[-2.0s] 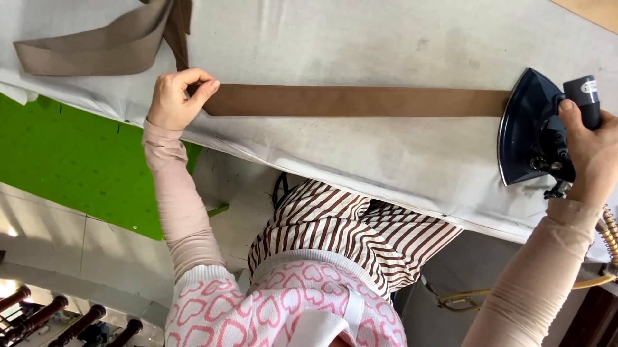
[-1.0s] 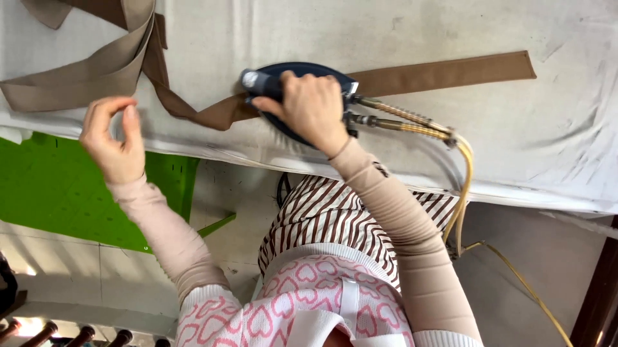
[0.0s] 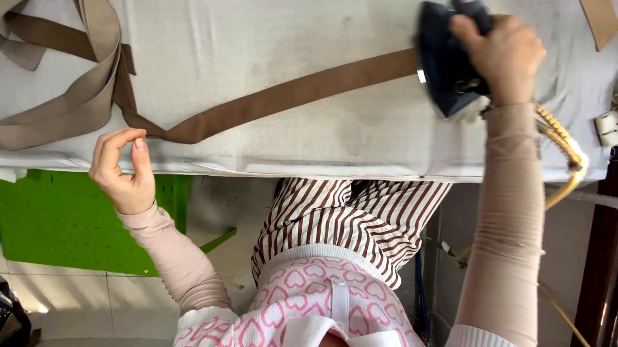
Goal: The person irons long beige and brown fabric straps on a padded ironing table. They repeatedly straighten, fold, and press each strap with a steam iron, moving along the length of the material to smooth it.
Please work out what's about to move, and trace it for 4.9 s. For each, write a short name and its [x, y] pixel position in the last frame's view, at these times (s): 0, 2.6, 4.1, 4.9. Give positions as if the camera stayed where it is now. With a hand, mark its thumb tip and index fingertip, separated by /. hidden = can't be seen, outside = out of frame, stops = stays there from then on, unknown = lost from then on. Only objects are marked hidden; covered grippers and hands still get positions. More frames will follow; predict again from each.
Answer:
dark blue steam iron: [454, 58] [546, 102] stops
long brown fabric strap: [193, 130] [254, 5] hidden [309, 31]
left hand: [134, 137]/[141, 135] outside unknown
right hand: [454, 19]/[492, 33] [587, 55]/[591, 86] [596, 49]/[584, 81] [590, 51]/[602, 77]

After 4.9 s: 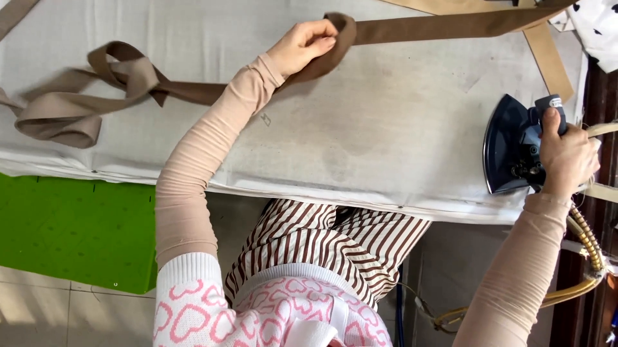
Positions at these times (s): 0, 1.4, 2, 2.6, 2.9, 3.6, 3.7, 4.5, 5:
dark blue steam iron: [519, 145] [522, 150] [523, 148] [508, 138] [508, 113] [425, 84] [413, 82] [348, 75] [418, 68]
long brown fabric strap: [314, 66] [271, 48] [322, 67] [307, 69] stops
left hand: [333, 38]/[331, 45] [419, 78]/[421, 44] [494, 96]/[497, 76] [250, 23]/[256, 19] [253, 31]/[260, 26] [206, 29]/[209, 22] [202, 30]/[205, 22] [195, 35]/[200, 27] [201, 35]/[206, 27]
right hand: [552, 107]/[564, 131] [553, 113]/[552, 145] [556, 111]/[555, 142] [517, 112]/[544, 144] [519, 81]/[535, 111] [421, 53]/[449, 77] [407, 52]/[436, 75] [330, 50]/[366, 61] [414, 33]/[449, 42]

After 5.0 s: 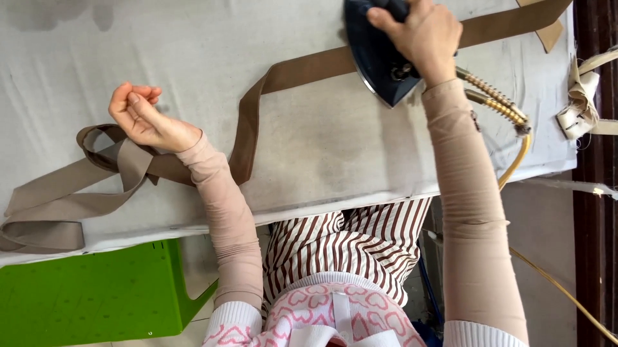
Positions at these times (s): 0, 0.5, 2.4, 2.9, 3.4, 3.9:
dark blue steam iron: [384, 48] [494, 54] [490, 53] [493, 50] [490, 55] [494, 58]
left hand: [130, 98]/[132, 87] [148, 89]/[149, 80] unknown
right hand: [370, 12]/[412, 9] [514, 9]/[534, 18] [516, 1]/[522, 31] outside/[519, 33] [514, 2]/[520, 34] [517, 2]/[524, 39]

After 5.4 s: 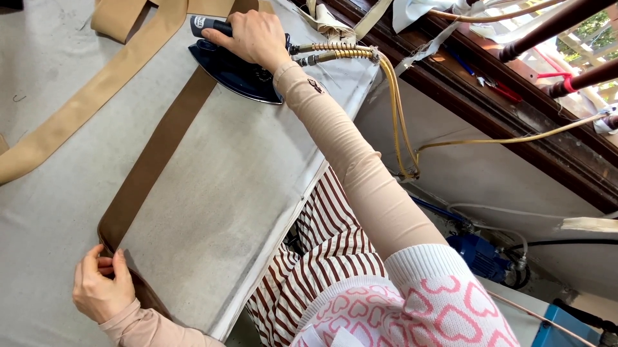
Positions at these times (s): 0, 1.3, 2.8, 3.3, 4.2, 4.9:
left hand: [118, 251]/[105, 248] [120, 251]/[108, 247] [114, 263]/[93, 248] [105, 271]/[90, 245] [106, 265]/[93, 244] [110, 260]/[101, 244]

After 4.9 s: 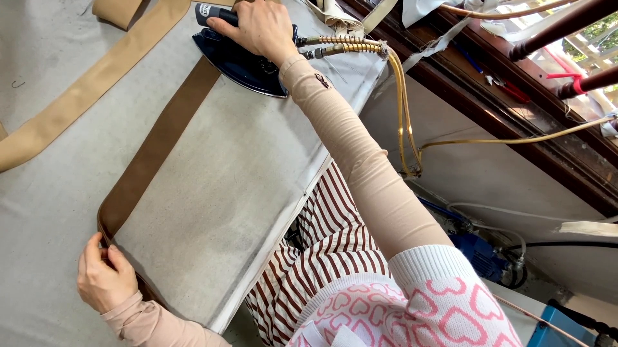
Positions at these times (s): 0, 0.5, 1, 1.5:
left hand: [109, 251]/[100, 235] [107, 256]/[99, 228] [107, 255]/[112, 232] [115, 253]/[115, 233]

